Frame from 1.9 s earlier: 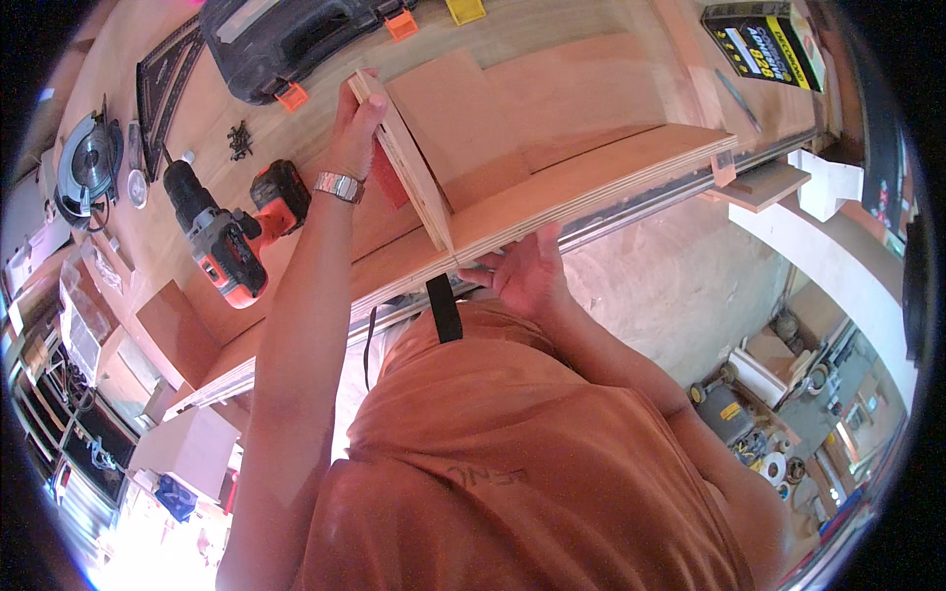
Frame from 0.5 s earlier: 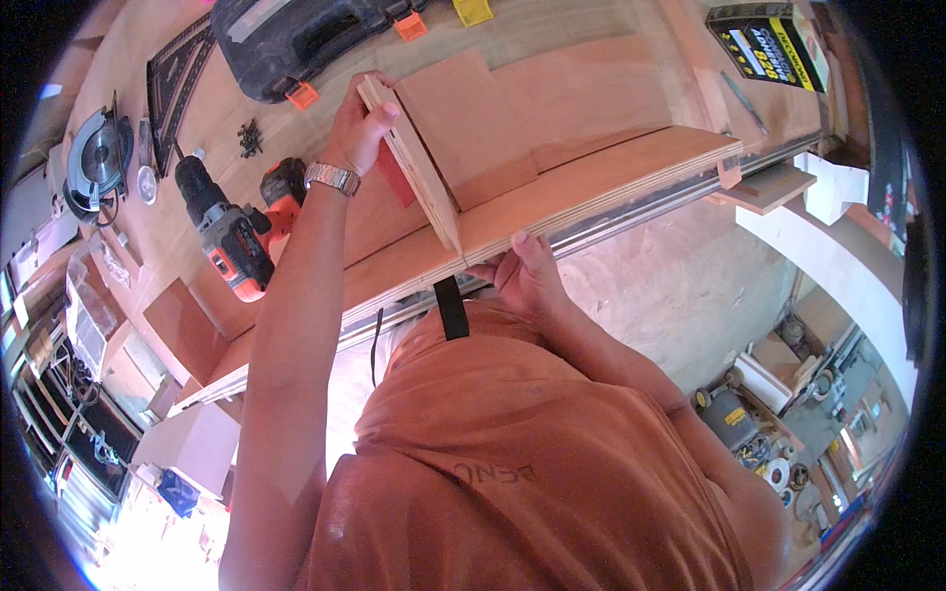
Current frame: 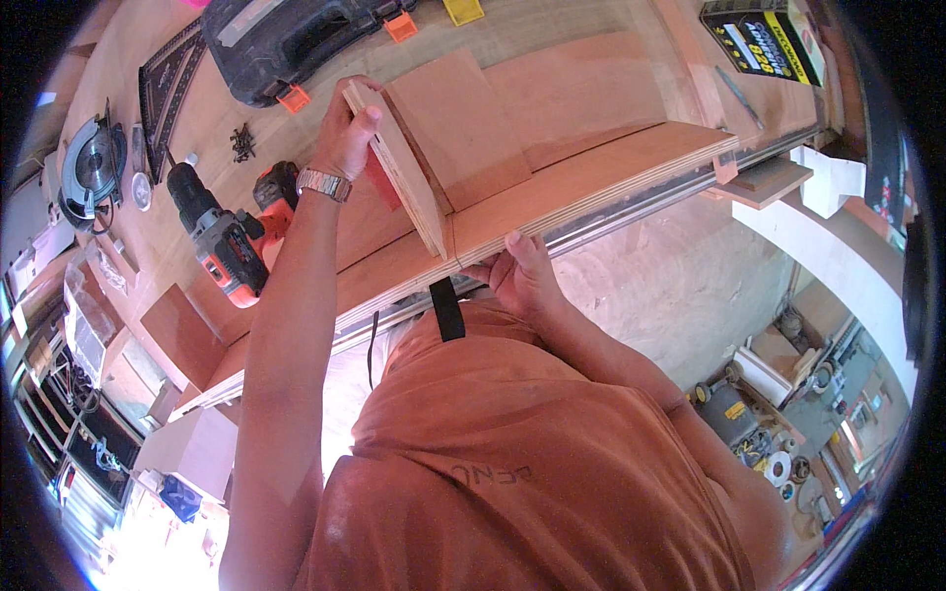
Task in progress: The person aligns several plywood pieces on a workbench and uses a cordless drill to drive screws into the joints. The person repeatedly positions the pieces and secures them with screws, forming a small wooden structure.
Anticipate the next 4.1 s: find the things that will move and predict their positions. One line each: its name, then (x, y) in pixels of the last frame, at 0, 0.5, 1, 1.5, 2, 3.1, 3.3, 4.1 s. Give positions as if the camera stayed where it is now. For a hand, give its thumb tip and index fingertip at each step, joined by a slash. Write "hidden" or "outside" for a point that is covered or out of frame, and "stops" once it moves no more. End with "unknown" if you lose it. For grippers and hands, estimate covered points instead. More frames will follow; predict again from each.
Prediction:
left hand: (378, 106)/(376, 87) (375, 103)/(372, 86) (378, 105)/(371, 87) (383, 101)/(374, 86) (390, 102)/(376, 89) (368, 92)/(331, 73) (354, 106)/(308, 90) (193, 193)/(197, 185)
right hand: (514, 232)/(494, 209) (513, 231)/(491, 210) (516, 230)/(490, 208) (516, 230)/(492, 208) (520, 229)/(493, 208) (578, 248)/(565, 231) (586, 252)/(566, 238) (553, 345)/(552, 350)

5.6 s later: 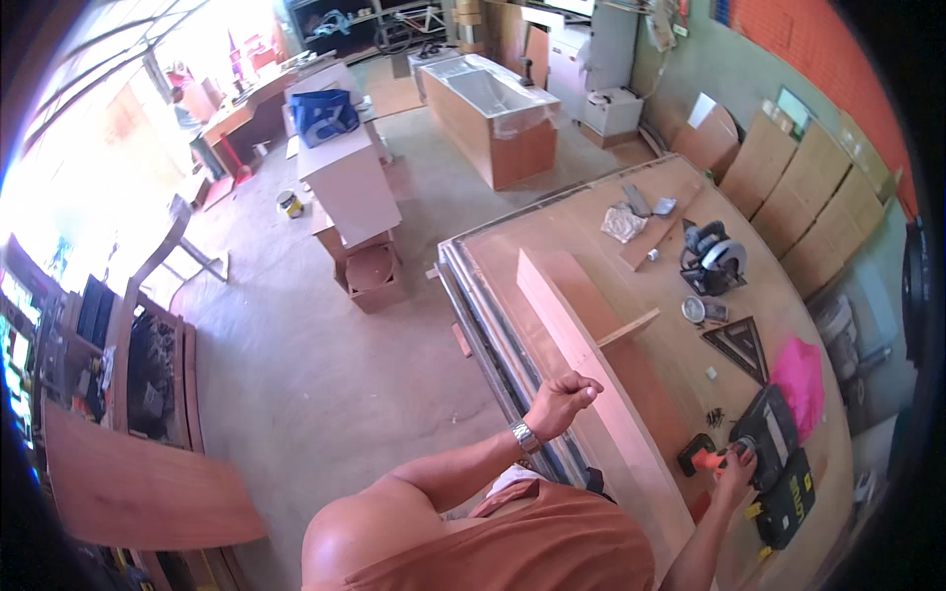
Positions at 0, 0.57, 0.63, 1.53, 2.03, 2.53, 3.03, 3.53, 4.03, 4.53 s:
orange and black cordless drill: (727, 457) (777, 576) outside hidden hidden outside outside outside (601, 590) (604, 581)
black screw: hidden hidden hidden hidden hidden outside (664, 586) (659, 555) (664, 543) (670, 539)
left hand: (603, 392)/(606, 391) (809, 499)/(815, 503) (799, 528)/(806, 531) unknown
right hand: (735, 453)/(751, 451) outside/(798, 576) outside outside outside outside outside outside outside/(610, 579) (605, 586)/(613, 570)

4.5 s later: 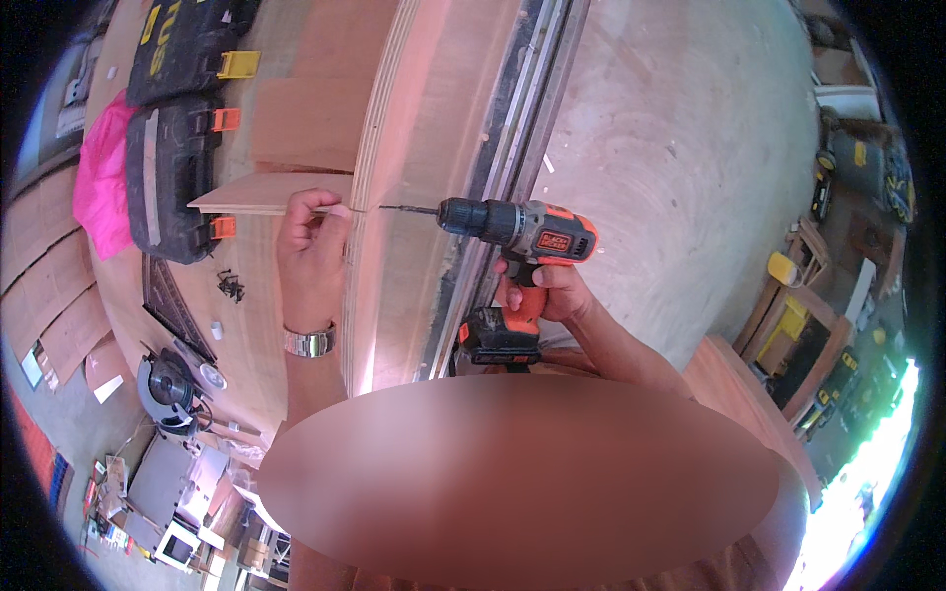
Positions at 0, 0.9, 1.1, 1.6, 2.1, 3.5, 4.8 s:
small plywood divider panel: (269, 194) (274, 196) (274, 197) (275, 202) (267, 198) (309, 208) (307, 202)
orange and black cordless drill: (529, 236) (547, 234) (555, 232) (550, 234) (552, 234) (555, 230) (561, 232)
left hand: (342, 211)/(338, 203) (367, 213)/(354, 200) (363, 211)/(352, 197) (362, 217)/(357, 205) (213, 275)/(196, 246) (199, 222)/(236, 184) (201, 218)/(238, 180)
right hand: (538, 275)/(505, 262) (566, 276)/(529, 259) (575, 273)/(534, 262) (571, 276)/(533, 267) (569, 276)/(531, 266) (572, 275)/(538, 268) (577, 275)/(543, 270)

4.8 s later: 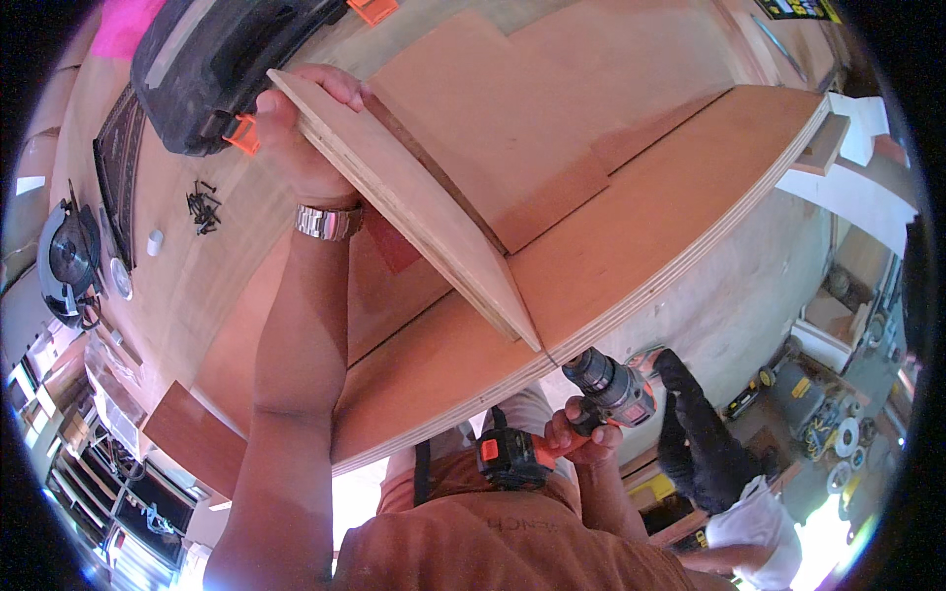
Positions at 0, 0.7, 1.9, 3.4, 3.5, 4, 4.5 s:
small plywood divider panel: (411, 204) (413, 207) (436, 202) (408, 212) (412, 209) (419, 203) (420, 198)

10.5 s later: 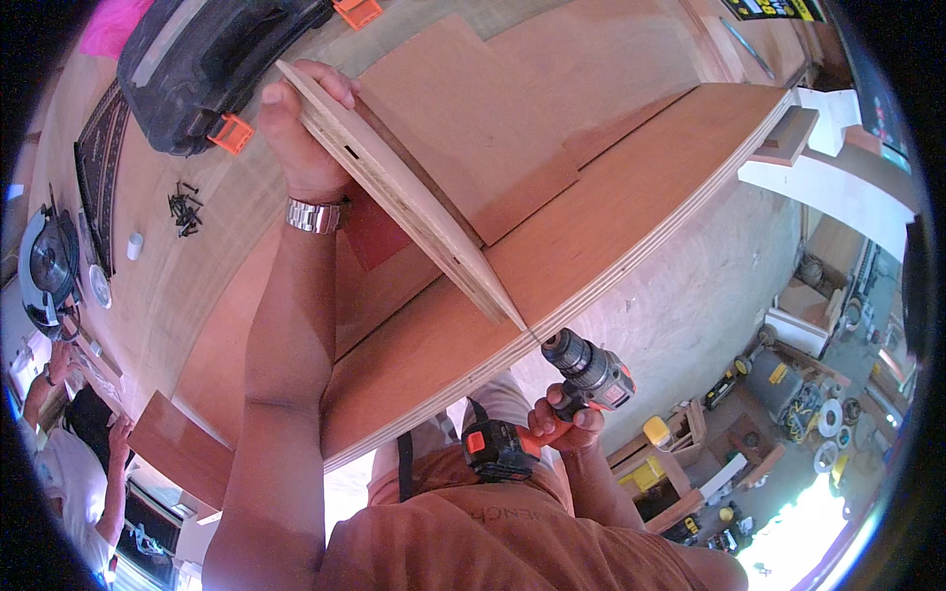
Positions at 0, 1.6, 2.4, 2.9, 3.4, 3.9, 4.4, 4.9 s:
small plywood divider panel: (405, 194) (410, 197) (396, 197) (393, 197) (397, 199) (400, 190) (392, 200) (381, 203)
left hand: (258, 92)/(339, 91) (263, 92)/(341, 90) (253, 92)/(325, 87) (248, 90)/(324, 89) (252, 96)/(326, 89) (261, 86)/(337, 87) (243, 91)/(320, 87) (241, 92)/(316, 90)

